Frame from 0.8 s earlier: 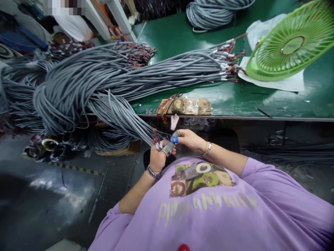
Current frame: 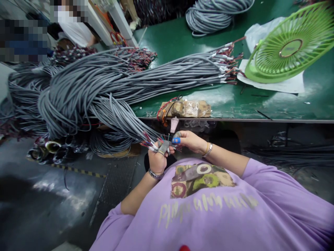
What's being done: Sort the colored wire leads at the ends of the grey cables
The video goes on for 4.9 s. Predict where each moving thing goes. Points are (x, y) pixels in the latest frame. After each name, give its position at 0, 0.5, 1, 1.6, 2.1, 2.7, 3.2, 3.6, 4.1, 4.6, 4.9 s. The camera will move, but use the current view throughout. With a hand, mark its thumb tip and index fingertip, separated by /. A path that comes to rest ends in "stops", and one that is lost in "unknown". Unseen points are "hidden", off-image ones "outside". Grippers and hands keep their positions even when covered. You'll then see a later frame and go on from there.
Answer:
left hand: (168, 142)/(168, 146) (169, 139)/(170, 143) (172, 137)/(171, 141) (172, 137)/(171, 142) (171, 142)/(170, 146) (177, 147)/(174, 151) (169, 140)/(169, 143) (171, 136)/(171, 140) (172, 138)/(172, 142) (173, 144)/(173, 148) (177, 146)/(175, 150)
right hand: (173, 140)/(177, 141) (174, 121)/(171, 129) (175, 118)/(171, 125) (177, 116)/(171, 125) (176, 130)/(175, 137) (172, 141)/(176, 142) (178, 123)/(174, 132) (175, 117)/(171, 125) (177, 116)/(171, 125) (173, 140)/(176, 141) (172, 142)/(176, 142)

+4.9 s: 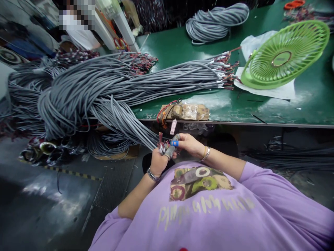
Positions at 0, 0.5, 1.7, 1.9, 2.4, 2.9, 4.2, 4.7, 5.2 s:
bunch of grey cables with colored leads: (146, 139) (143, 138) (143, 137) (144, 137) (144, 139) (142, 139) (131, 151) (146, 147) (145, 144)
single grey cable: hidden hidden hidden hidden hidden hidden (170, 153) (165, 147) hidden
left hand: (176, 148)/(173, 152) (170, 142)/(170, 145) (169, 139)/(169, 142) (170, 139)/(169, 142) (169, 142)/(169, 145) (171, 147)/(170, 142) (145, 167)/(149, 163) (172, 153)/(175, 152) (171, 148)/(171, 155)
right hand: (171, 144)/(175, 144) (177, 122)/(173, 131) (174, 121)/(171, 129) (174, 118)/(170, 127) (182, 119)/(174, 130) (180, 130)/(179, 135) (184, 145)/(185, 142) (177, 149)/(179, 147) (170, 146)/(174, 145)

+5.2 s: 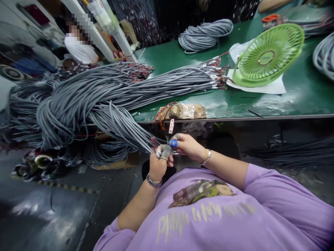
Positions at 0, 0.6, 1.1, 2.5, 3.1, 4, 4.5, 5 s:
bunch of grey cables with colored leads: (144, 144) (140, 142) (139, 139) (145, 140) (147, 140) (140, 136) (145, 136) (143, 137)
left hand: (170, 147)/(170, 154) (167, 146)/(168, 151) (164, 144)/(164, 147) (172, 151)/(170, 158) (174, 154)/(171, 159) (169, 140)/(170, 144) stops
right hand: (169, 144)/(173, 144) (167, 147)/(172, 145) (168, 149)/(172, 148) (171, 144)/(172, 143) (172, 148)/(173, 147) (175, 121)/(172, 131) (173, 117)/(169, 127) (174, 117)/(169, 126)

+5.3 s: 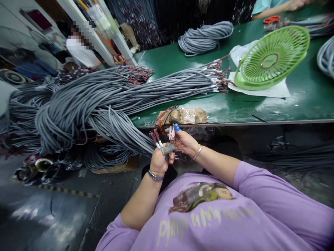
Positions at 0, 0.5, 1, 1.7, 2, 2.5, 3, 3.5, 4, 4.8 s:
left hand: (174, 146)/(172, 150) (173, 150)/(172, 155) (171, 147)/(169, 152) (170, 149)/(169, 154) (170, 147)/(169, 150) (171, 146)/(170, 151) (168, 146)/(168, 151) (171, 145)/(170, 149) (166, 147)/(166, 150) (168, 146)/(168, 148)

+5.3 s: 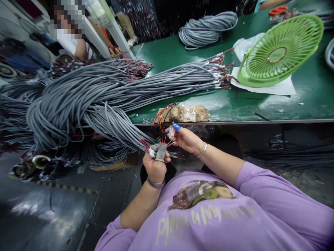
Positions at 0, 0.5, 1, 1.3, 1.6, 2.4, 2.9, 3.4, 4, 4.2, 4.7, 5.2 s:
bunch of grey cables with colored leads: (138, 141) (139, 141) (140, 142) (141, 142) (147, 142) (146, 146) (141, 144) (140, 144) (142, 143) (141, 143) (141, 141) (144, 140)
left hand: (163, 146)/(164, 150) (165, 144)/(164, 145) (166, 146)/(166, 148) (167, 151)/(166, 154) (174, 154)/(172, 158) (176, 157)/(175, 165) (166, 150)/(168, 155) (164, 150)/(167, 155) (167, 152)/(169, 158) (166, 151)/(168, 157) (167, 150)/(169, 155) (173, 143)/(175, 148)
right hand: (174, 123)/(169, 131) (173, 124)/(170, 129) (177, 122)/(170, 131) (174, 140)/(174, 146) (170, 149)/(173, 148) (168, 152)/(173, 152) (170, 147)/(174, 148) (169, 147)/(172, 148) (166, 147)/(171, 148) (165, 146)/(170, 148) (179, 128)/(175, 138) (177, 122)/(170, 132)

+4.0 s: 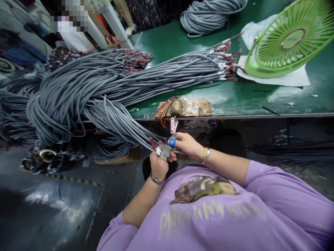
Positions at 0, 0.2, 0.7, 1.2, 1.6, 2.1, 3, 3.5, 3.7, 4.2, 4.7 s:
left hand: (169, 147)/(171, 153) (168, 146)/(170, 152) (168, 145)/(171, 150) (175, 138)/(177, 143) (176, 140)/(177, 146) (174, 141)/(176, 145) (174, 139)/(175, 143) (174, 143)/(176, 148) (173, 141)/(175, 145) (173, 139)/(174, 143) (171, 142)/(172, 145)
right hand: (167, 142)/(173, 143) (166, 141)/(171, 143) (181, 122)/(177, 132) (178, 116)/(171, 127) (178, 114)/(170, 125) (175, 120)/(172, 126) (177, 113)/(170, 125) (177, 116)/(169, 125) (176, 118)/(170, 126) (176, 113)/(170, 125) (176, 117)/(170, 125)

